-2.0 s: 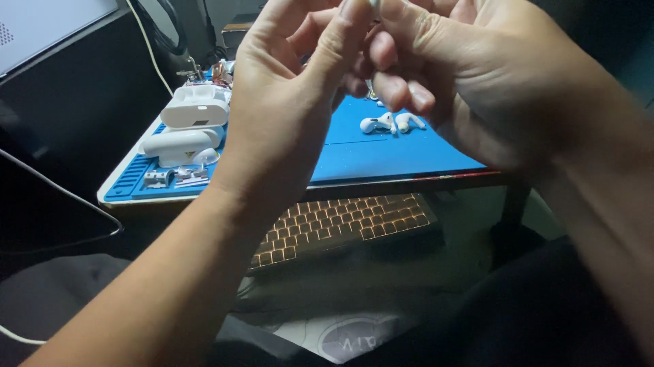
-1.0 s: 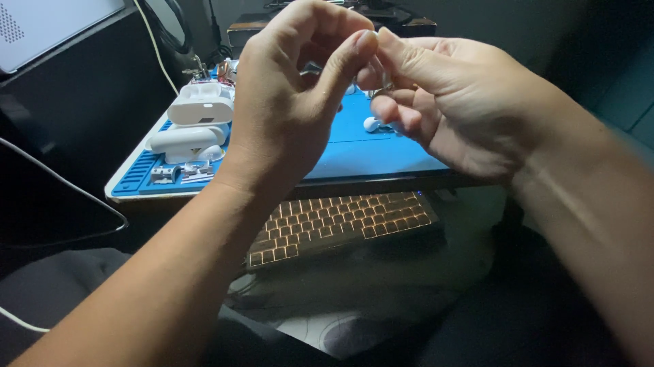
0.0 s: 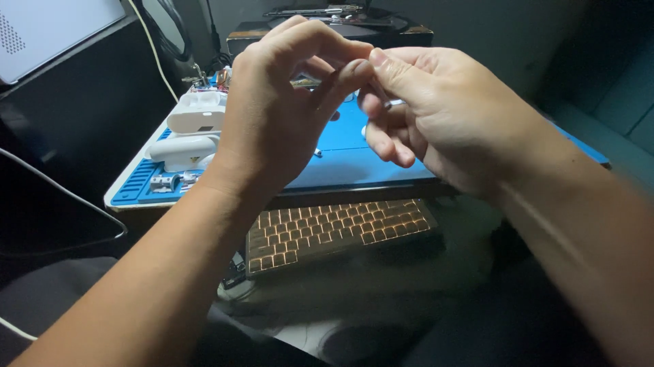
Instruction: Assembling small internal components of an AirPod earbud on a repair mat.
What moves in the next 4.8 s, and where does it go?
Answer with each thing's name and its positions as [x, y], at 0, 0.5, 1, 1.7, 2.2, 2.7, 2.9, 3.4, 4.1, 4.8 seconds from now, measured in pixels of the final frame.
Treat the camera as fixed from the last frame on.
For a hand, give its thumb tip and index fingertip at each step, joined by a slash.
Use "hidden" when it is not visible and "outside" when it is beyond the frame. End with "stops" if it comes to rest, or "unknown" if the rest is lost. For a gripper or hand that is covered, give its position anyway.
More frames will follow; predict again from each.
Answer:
white partly assembled earbud: [375, 82] [371, 69] [367, 61] [374, 83] [372, 87] [374, 91] [367, 78] [368, 71] [370, 72] [372, 82]
left hand: [371, 65]/[365, 59] [374, 59]/[375, 55] [378, 68]/[373, 52] [364, 72]/[363, 51] [368, 80]/[367, 59] [364, 79]/[370, 66] [364, 81]/[364, 71] [370, 78]/[374, 60] stops
right hand: [367, 53]/[352, 98] [372, 44]/[359, 82] [372, 42]/[364, 85] [369, 62]/[341, 72] [366, 67]/[347, 84] [369, 73]/[353, 78] [369, 73]/[352, 84] [381, 66]/[349, 70] [373, 69]/[350, 80] [370, 71]/[346, 76]

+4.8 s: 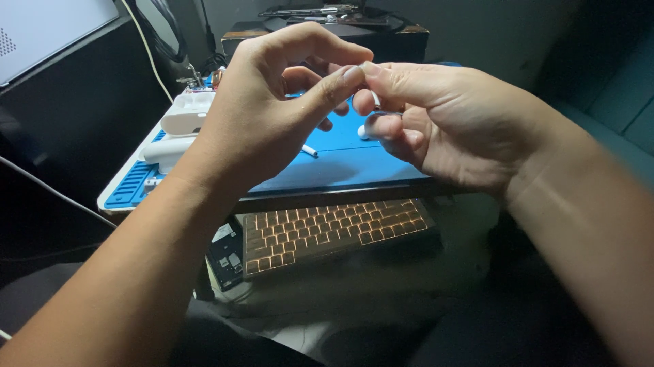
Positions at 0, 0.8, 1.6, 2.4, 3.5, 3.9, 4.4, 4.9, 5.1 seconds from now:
white partly assembled earbud: [368, 82] [363, 67] [373, 88] [373, 88] [368, 83] [367, 81] [365, 74] [362, 68] [369, 76]
left hand: [365, 78]/[369, 64] [367, 80]/[374, 57] [369, 81]/[362, 66] [363, 71]/[366, 67] [355, 69]/[361, 57] [356, 64]/[360, 54] [358, 70]/[355, 54] [360, 69]/[348, 68] [358, 73]/[357, 56]
right hand: [366, 71]/[342, 76] [369, 61]/[353, 76] [363, 69]/[354, 77] [364, 75]/[349, 73] [365, 61]/[360, 69] [364, 60]/[359, 66] [364, 58]/[354, 66] [364, 60]/[352, 69] [369, 55]/[359, 61]

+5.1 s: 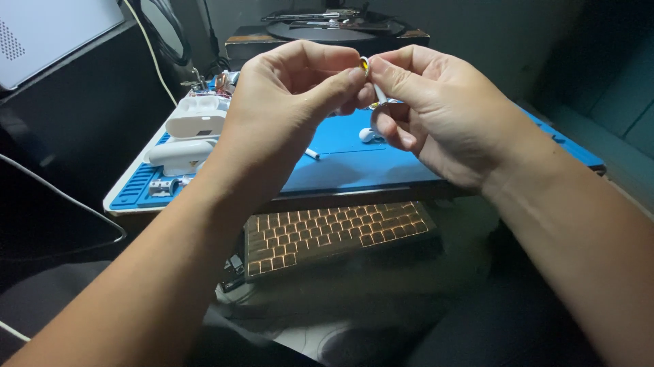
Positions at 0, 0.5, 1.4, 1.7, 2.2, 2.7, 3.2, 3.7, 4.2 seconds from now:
white partly assembled earbud: [373, 82] [373, 80] [366, 65] [370, 77] [362, 62] [367, 53] [364, 51] [368, 48] [368, 46]
left hand: [362, 79]/[361, 63] [364, 70]/[362, 59] [353, 74]/[367, 56] [356, 70]/[366, 66] [352, 67]/[365, 56] [359, 60]/[358, 49] [364, 67]/[366, 48] stops
right hand: [373, 61]/[363, 67] [371, 58]/[358, 73] [366, 60]/[366, 76] [366, 61]/[350, 85] [358, 61]/[358, 77] [370, 62]/[351, 57] [372, 64]/[359, 67] [373, 58]/[368, 63] [368, 58]/[362, 67]

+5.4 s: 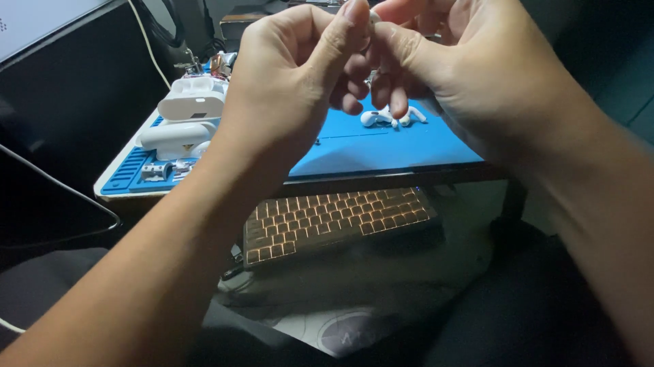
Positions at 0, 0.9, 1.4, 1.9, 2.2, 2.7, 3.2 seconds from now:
white partly assembled earbud: [373, 22] [370, 22] [370, 13] [369, 13] [372, 14] outside outside
left hand: [357, 17]/[366, 60] [358, 30]/[369, 43] [357, 24]/[372, 31] [359, 23]/[369, 43] [363, 14]/[379, 39] [374, 10]/[407, 2] outside/[401, 28]
right hand: [374, 31]/[363, 27] [371, 32]/[365, 42] [367, 24]/[361, 35] [362, 27]/[362, 35] [364, 24]/[367, 30] [375, 5]/outside [381, 1]/[394, 2]

